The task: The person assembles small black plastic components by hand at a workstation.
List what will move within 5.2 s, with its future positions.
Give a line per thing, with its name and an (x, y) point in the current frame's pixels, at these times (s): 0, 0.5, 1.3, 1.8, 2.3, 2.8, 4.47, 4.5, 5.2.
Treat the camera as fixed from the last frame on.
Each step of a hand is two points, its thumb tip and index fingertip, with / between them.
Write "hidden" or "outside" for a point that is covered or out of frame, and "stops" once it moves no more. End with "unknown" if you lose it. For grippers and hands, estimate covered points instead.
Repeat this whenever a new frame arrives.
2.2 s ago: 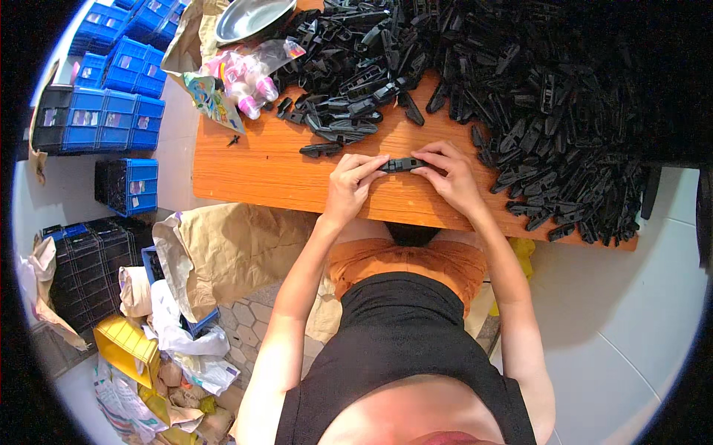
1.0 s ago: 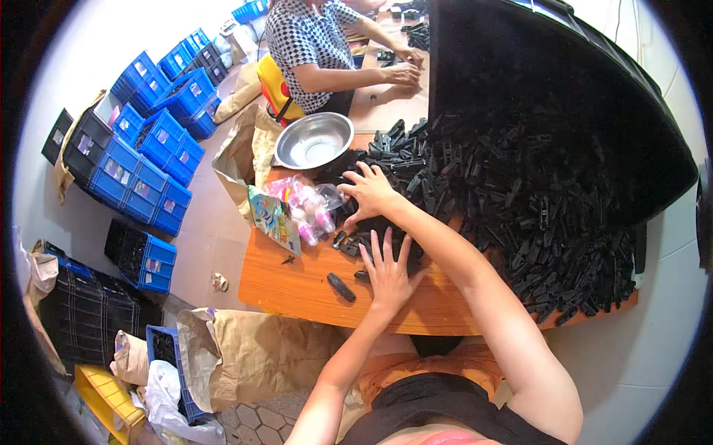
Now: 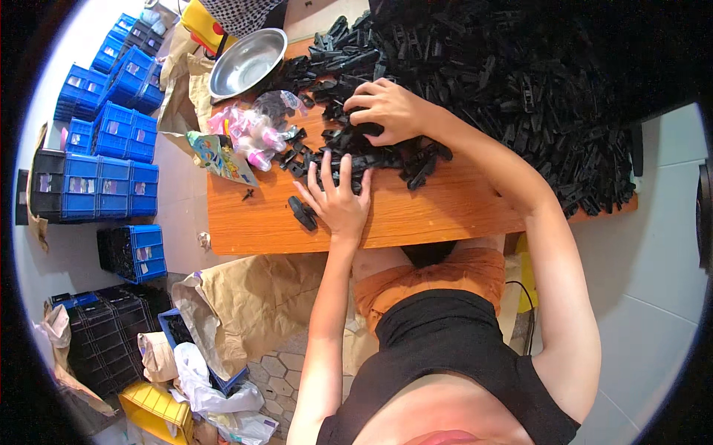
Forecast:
black plastic clip body: (421, 175) (421, 175) (426, 215) (440, 221) (436, 222) (435, 221) (440, 240) (440, 246) hidden
small black plastic lever: hidden (454, 163) (469, 201) (465, 205) (458, 212) (441, 217) hidden hidden hidden
left hand: (364, 172)/(345, 157) (401, 192)/(376, 159) (416, 226)/(408, 209) (412, 230)/(423, 210) (414, 230)/(413, 216) (414, 230)/(412, 216) (425, 210)/(422, 195) (427, 202)/(421, 186) (437, 227)/(453, 197)
right hand: (370, 138)/(356, 125) (439, 164)/(446, 149) (452, 210)/(460, 182) (466, 213)/(470, 193) (458, 222)/(461, 202) (447, 223)/(443, 206) (450, 236)/(442, 219) (452, 240)/(443, 225) (464, 201)/(462, 185)

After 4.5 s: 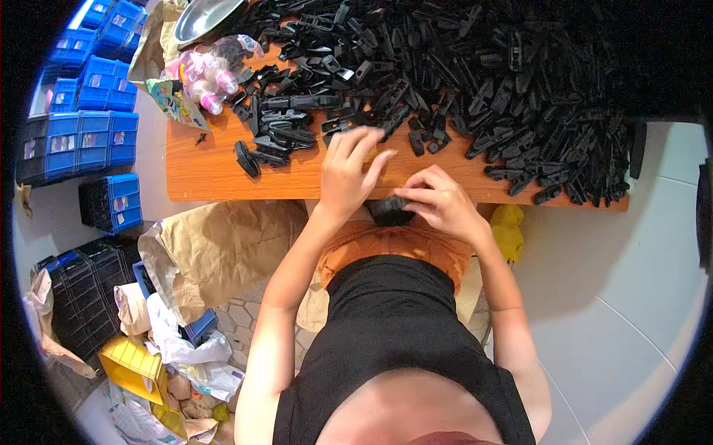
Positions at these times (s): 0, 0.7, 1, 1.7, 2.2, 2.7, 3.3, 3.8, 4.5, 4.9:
black plastic clip body: hidden (415, 178) (415, 174) (400, 176) (400, 175) (403, 179) (387, 206) hidden hidden hidden
small black plastic lever: hidden hidden (442, 167) (415, 176) (415, 178) (419, 180) hidden hidden hidden hidden
black plastic clip body: hidden hidden hidden hidden hidden hidden hidden hidden (392, 171) (387, 156)
left hand: (386, 155)/(380, 136) (394, 184)/(414, 153) (396, 185)/(409, 164) (384, 182)/(386, 167) (387, 183)/(390, 165) (387, 183)/(389, 166) (405, 123)/(394, 102) (398, 99)/(390, 90) (387, 180)/(382, 167) (381, 171)/(375, 155)
right hand: (409, 202)/(400, 183) (430, 160)/(428, 142) (440, 172)/(437, 153) (421, 188)/(413, 166) (422, 190)/(411, 166) (420, 190)/(411, 168) (413, 215)/(402, 195) (419, 150)/(409, 131) (429, 160)/(432, 147) (425, 165)/(429, 143)

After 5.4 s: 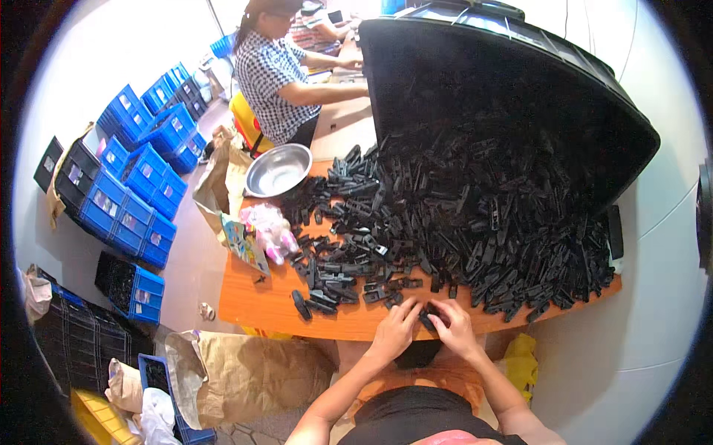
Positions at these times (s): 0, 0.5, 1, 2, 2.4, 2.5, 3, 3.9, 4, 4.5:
black plastic clip body: (301, 305) (301, 305) (301, 305) (307, 303) (306, 307) (305, 308) (334, 322) (382, 317) (393, 312) (401, 316)
small black plastic lever: hidden hidden hidden (415, 277) (422, 287) (424, 287) (424, 288) (422, 293) (432, 296) (417, 313)
left hand: (415, 319)/(418, 301) (404, 316)/(405, 304) (407, 324)/(410, 310) (320, 306)/(304, 299) (310, 316)/(291, 308) (307, 319)/(292, 309) (336, 338)/(330, 321) (370, 328)/(368, 313) (380, 323)/(381, 309) (387, 323)/(389, 310)
right hand: (432, 316)/(434, 300) (441, 312)/(437, 297) (433, 325)/(426, 311) (417, 284)/(415, 267) (423, 293)/(423, 277) (424, 294)/(425, 277) (425, 294)/(425, 279) (423, 299)/(425, 285) (425, 302)/(428, 286) (416, 320)/(414, 307)

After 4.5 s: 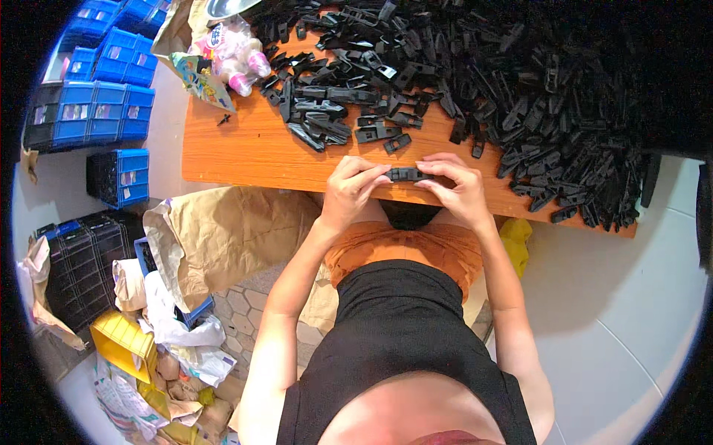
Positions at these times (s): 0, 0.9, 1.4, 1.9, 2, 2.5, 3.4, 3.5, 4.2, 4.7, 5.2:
black plastic clip body: (305, 137) (302, 143) (320, 176) (373, 179) (384, 177) (412, 175) (413, 183) stops
small black plastic lever: (397, 144) (397, 142) (427, 154) (444, 156) (452, 159) (439, 175) hidden hidden hidden hidden hidden
black plastic clip body: hidden hidden (323, 145) (323, 145) (323, 145) (323, 145) (330, 145) (331, 141) (401, 153) (405, 160) (405, 206)
small black plastic lever: hidden hidden hidden hidden hidden hidden (395, 131) (396, 129) (421, 164) (423, 162) hidden
left hand: (383, 181)/(387, 164) (314, 147)/(289, 132) (336, 178)/(309, 159) (369, 185)/(366, 168) (375, 186)/(377, 170) (391, 185)/(395, 159) (325, 159)/(319, 139) (322, 160)/(318, 139) (382, 162)/(387, 144) (385, 168)/(393, 150) (327, 142)/(323, 129)
right hand: (420, 183)/(420, 166) (396, 154)/(402, 134) (423, 159)/(427, 141) (447, 166)/(450, 151) (454, 169)/(459, 154) (438, 186)/(441, 166) (395, 141)/(396, 123) (396, 139)/(396, 121) (425, 175)/(422, 157) (421, 172)/(417, 154) (426, 181)/(418, 165)

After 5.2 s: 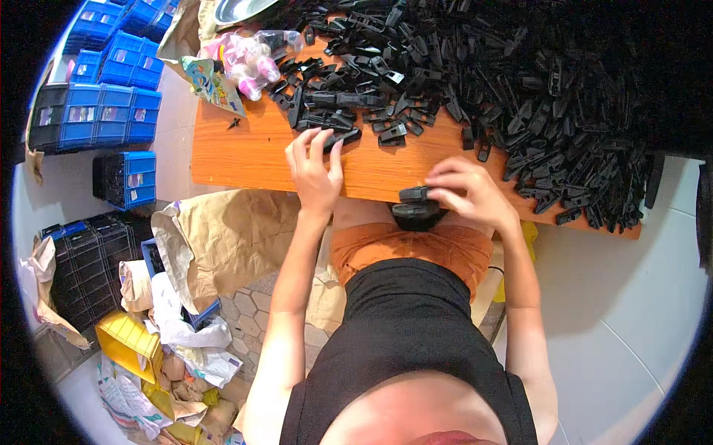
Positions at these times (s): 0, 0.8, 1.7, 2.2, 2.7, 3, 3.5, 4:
black plastic clip body: (343, 139) (364, 169) (418, 167) (423, 163) (424, 165) (420, 167) hidden hidden
small black plastic lever: hidden (426, 148) (435, 159) (437, 163) (439, 168) hidden hidden hidden
black plastic clip body: hidden hidden hidden hidden hidden hidden (337, 128) (333, 147)
small black plastic lever: hidden hidden (416, 135) (416, 135) (416, 135) (416, 135) (415, 133) (442, 162)
left hand: (338, 146)/(334, 134) (354, 184)/(349, 171) (404, 171)/(407, 156) (401, 170)/(403, 156) (399, 172)/(402, 159) (406, 175)/(408, 162) (350, 134)/(338, 118) (329, 177)/(327, 163)
right hand: (435, 185)/(427, 170) (442, 155)/(430, 140) (439, 166)/(437, 151) (445, 174)/(444, 159) (449, 178)/(445, 161) (435, 180)/(430, 165) (419, 150)/(422, 131) (437, 160)/(433, 145)

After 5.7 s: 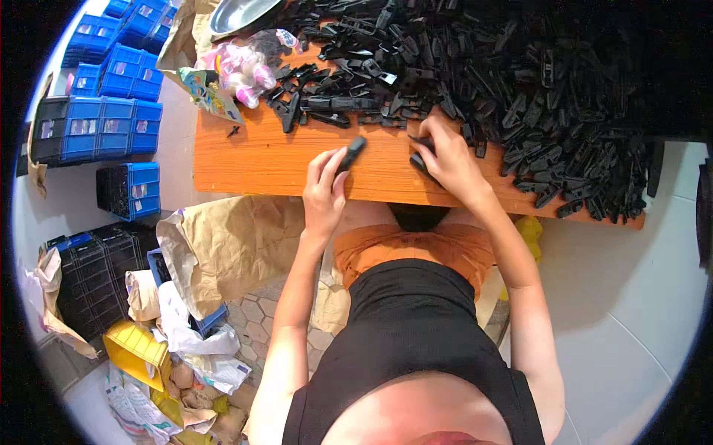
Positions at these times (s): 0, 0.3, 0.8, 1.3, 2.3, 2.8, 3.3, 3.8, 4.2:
black plastic clip body: (351, 155) (397, 142) (400, 149) (400, 161) hidden hidden hidden hidden hidden
small black plastic lever: (423, 141) (429, 155) (418, 148) hidden hidden hidden hidden hidden hidden
black plastic clip body: hidden hidden hidden hidden (372, 171) (385, 171) (416, 211) hidden hidden
small black plastic lever: hidden hidden hidden hidden (412, 147) (404, 170) hidden hidden hidden
black plastic clip body: hidden hidden hidden hidden hidden hidden hidden (372, 153) (385, 168)
small black plastic lever: hidden hidden hidden hidden hidden hidden hidden (467, 130) (452, 149)
left hand: (342, 171)/(343, 152) (381, 156)/(384, 138) (380, 157)/(388, 141) (385, 161)/(384, 136) (360, 184)/(354, 177) (367, 175)/(359, 168) (355, 120)/(353, 100) (384, 166)/(377, 147) (368, 173)/(378, 149)
right hand: (411, 147)/(422, 135) (428, 162)/(429, 148) (422, 159)/(421, 140) (422, 169)/(417, 153) (407, 156)/(405, 136) (410, 180)/(403, 162) (435, 204)/(426, 188) (459, 137)/(469, 121) (446, 150)/(455, 140)

